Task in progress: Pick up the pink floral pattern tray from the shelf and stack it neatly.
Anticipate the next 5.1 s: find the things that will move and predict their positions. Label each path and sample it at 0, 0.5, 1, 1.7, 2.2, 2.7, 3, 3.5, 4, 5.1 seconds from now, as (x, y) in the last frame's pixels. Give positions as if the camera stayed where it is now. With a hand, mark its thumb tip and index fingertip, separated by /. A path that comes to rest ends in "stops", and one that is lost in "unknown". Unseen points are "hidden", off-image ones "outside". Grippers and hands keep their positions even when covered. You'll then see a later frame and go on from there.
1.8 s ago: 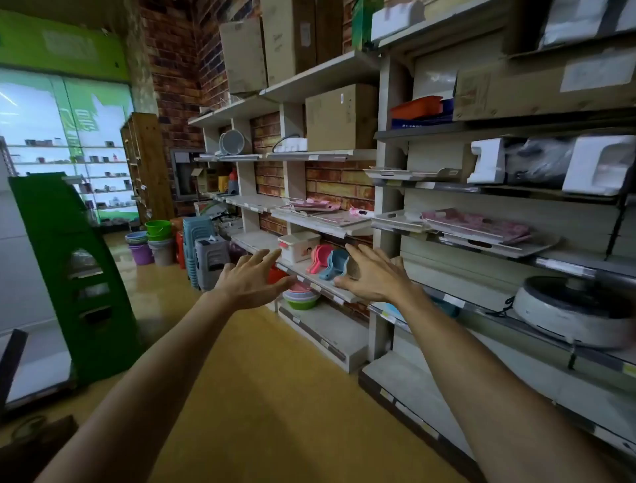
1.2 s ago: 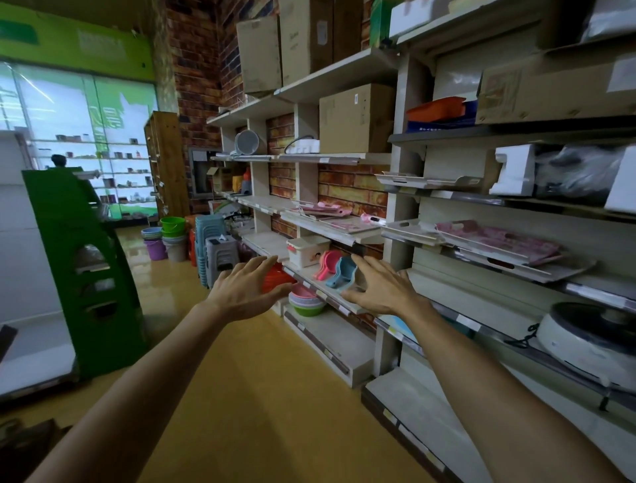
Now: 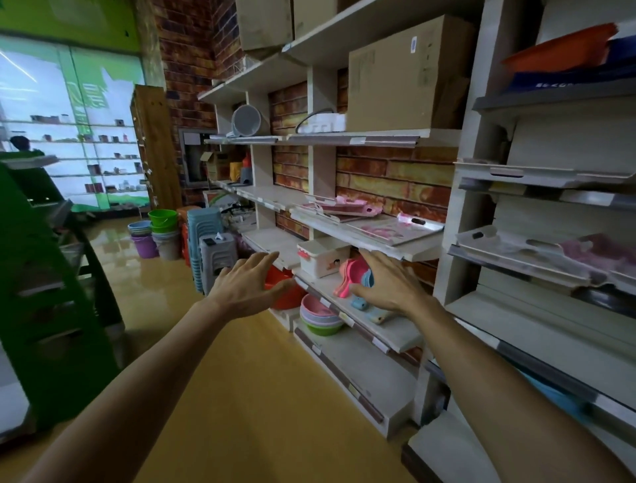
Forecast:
pink floral tray: (343, 205) (343, 205) (343, 205) (338, 208) (352, 219) (364, 232) (365, 231) (373, 217) (379, 206) (395, 229)
left hand: (295, 281)/(278, 248) (298, 226)/(286, 209) (292, 212)/(286, 200) (293, 195)/(292, 189) (308, 188)/(310, 183) (316, 191)/(319, 188) (317, 196)/(321, 194) (312, 190)/(317, 191) (312, 173)/(315, 171) (337, 189)/(336, 189)
right hand: (350, 285)/(363, 245) (328, 229)/(338, 206) (315, 219)/(322, 203) (315, 194)/(325, 193) (337, 193)/(345, 193) (346, 201)/(353, 204) (346, 201)/(351, 203) (350, 189)/(344, 190) (346, 178)/(342, 181) (354, 191)/(355, 194)

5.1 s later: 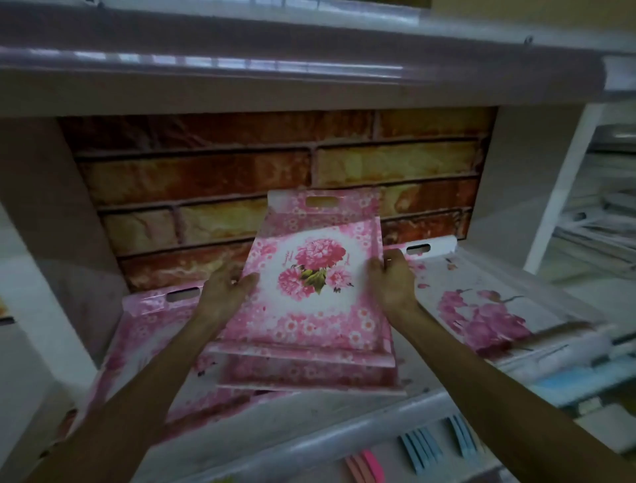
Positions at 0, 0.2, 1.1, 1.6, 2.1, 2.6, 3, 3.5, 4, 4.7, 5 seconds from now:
pink floral tray: (313, 276) (317, 296) (322, 323) (321, 328) (300, 315) (205, 319) (174, 344) (172, 353) (174, 357) (168, 357) (168, 357)
pink floral tray: (310, 374) (310, 374) (312, 389) (312, 390) hidden hidden hidden hidden hidden hidden hidden
left hand: (257, 275)/(252, 275) (264, 296)/(259, 296) (265, 320)/(254, 327) (267, 314)/(266, 316) (246, 308)/(237, 313) (128, 322)/(123, 331) (92, 357)/(88, 364) (95, 368)/(89, 378) (100, 359)/(87, 364) (236, 295)/(240, 300) (260, 290)/(265, 295)
right hand: (376, 256)/(375, 263) (379, 278)/(377, 284) (383, 307)/(380, 327) (376, 302)/(383, 327) (361, 292)/(368, 314) (272, 285)/(276, 306) (238, 306)/(244, 320) (232, 311)/(240, 322) (250, 306)/(265, 321) (355, 303)/(372, 305) (357, 304)/(368, 307)

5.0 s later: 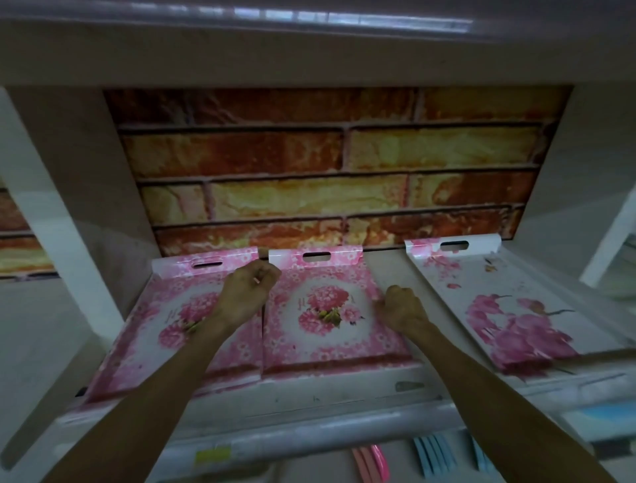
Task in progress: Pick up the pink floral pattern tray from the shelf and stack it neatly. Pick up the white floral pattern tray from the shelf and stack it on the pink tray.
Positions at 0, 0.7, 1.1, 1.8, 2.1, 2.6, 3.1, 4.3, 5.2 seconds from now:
pink floral tray: (326, 313) (369, 271) (341, 262) (202, 288) (196, 306) (191, 320) (190, 325) hidden hidden
left hand: (276, 271)/(280, 277) (299, 262)/(301, 264) (278, 260)/(278, 256) (134, 291)/(126, 300) (131, 313)/(120, 319) (124, 324)/(115, 330) (129, 309)/(131, 304) (610, 279)/(627, 283) outside
right hand: (375, 297)/(389, 301) (428, 252)/(433, 264) (406, 250)/(415, 266) (268, 265)/(272, 282) (260, 283)/(265, 297) (254, 296)/(261, 308) (269, 287)/(276, 292) outside outside

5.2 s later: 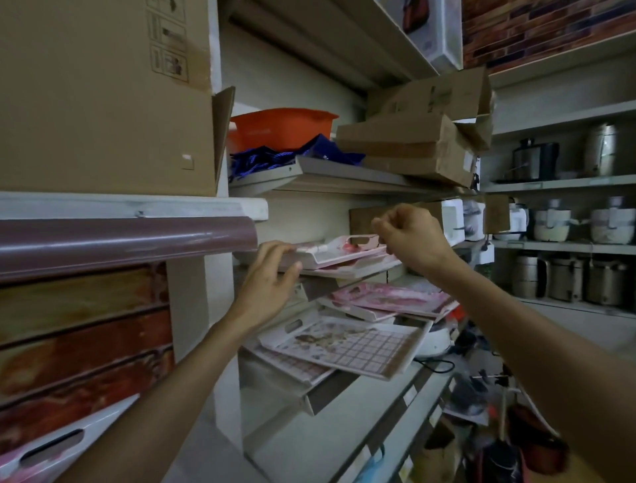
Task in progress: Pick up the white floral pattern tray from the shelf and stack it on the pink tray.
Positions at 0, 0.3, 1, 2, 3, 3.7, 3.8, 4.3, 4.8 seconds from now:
white tray with magnolia branches: (328, 251) (339, 249) (353, 228) (429, 226) (575, 369) (513, 430) (495, 431) outside outside
left hand: (299, 261)/(298, 248) (309, 252)/(311, 246) (350, 202)/(346, 214) (431, 211)/(440, 224) (475, 345)/(472, 349) (390, 414)/(391, 420) (366, 422)/(379, 429) outside outside
right hand: (376, 218)/(378, 229) (380, 212)/(380, 220) (388, 224)/(389, 225) (462, 218)/(454, 208) outside/(632, 362) (540, 388)/(529, 392) (514, 384)/(500, 388) (350, 392)/(336, 397) (211, 427)/(209, 400)

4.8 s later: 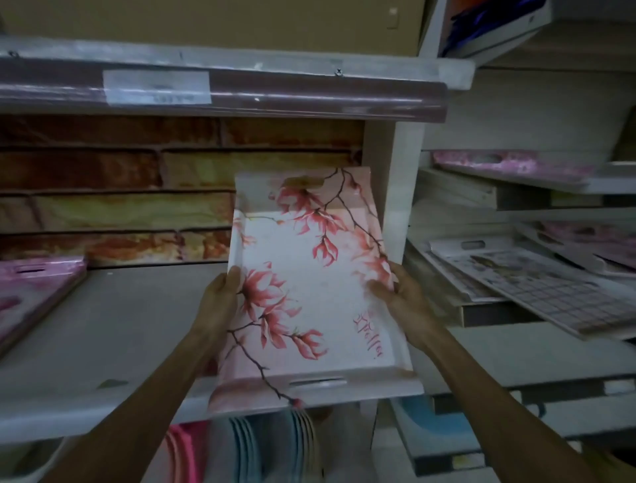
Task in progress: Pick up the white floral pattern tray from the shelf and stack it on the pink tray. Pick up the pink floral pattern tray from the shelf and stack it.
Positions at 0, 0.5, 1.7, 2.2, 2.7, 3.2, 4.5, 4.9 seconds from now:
white tray with magnolia branches: (308, 289) (276, 294) (280, 310) (362, 278) stops
large pink peony tray: (537, 169) (537, 169) (537, 169) (537, 169) (537, 169) (580, 170) outside (594, 268)
left hand: (238, 267)/(255, 278) (222, 288)/(222, 283) (230, 295)/(231, 286) (328, 230)/(334, 229) (622, 172)/(621, 149) (629, 154)/outside (565, 196)/(586, 222) unknown
right hand: (367, 283)/(370, 265) (333, 288)/(326, 281) (348, 294)/(347, 298) (429, 286)/(426, 285) (546, 288)/(541, 289) outside/(621, 269) outside unknown

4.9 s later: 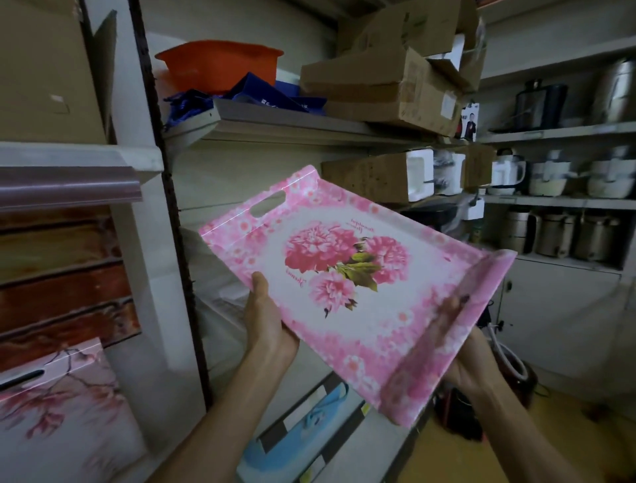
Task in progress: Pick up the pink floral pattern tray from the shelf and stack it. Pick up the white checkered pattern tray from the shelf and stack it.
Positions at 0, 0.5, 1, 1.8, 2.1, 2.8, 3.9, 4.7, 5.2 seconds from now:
large pink peony tray: (313, 280) (269, 334) (166, 384) (45, 400) (46, 433) (57, 456) (17, 451) stops

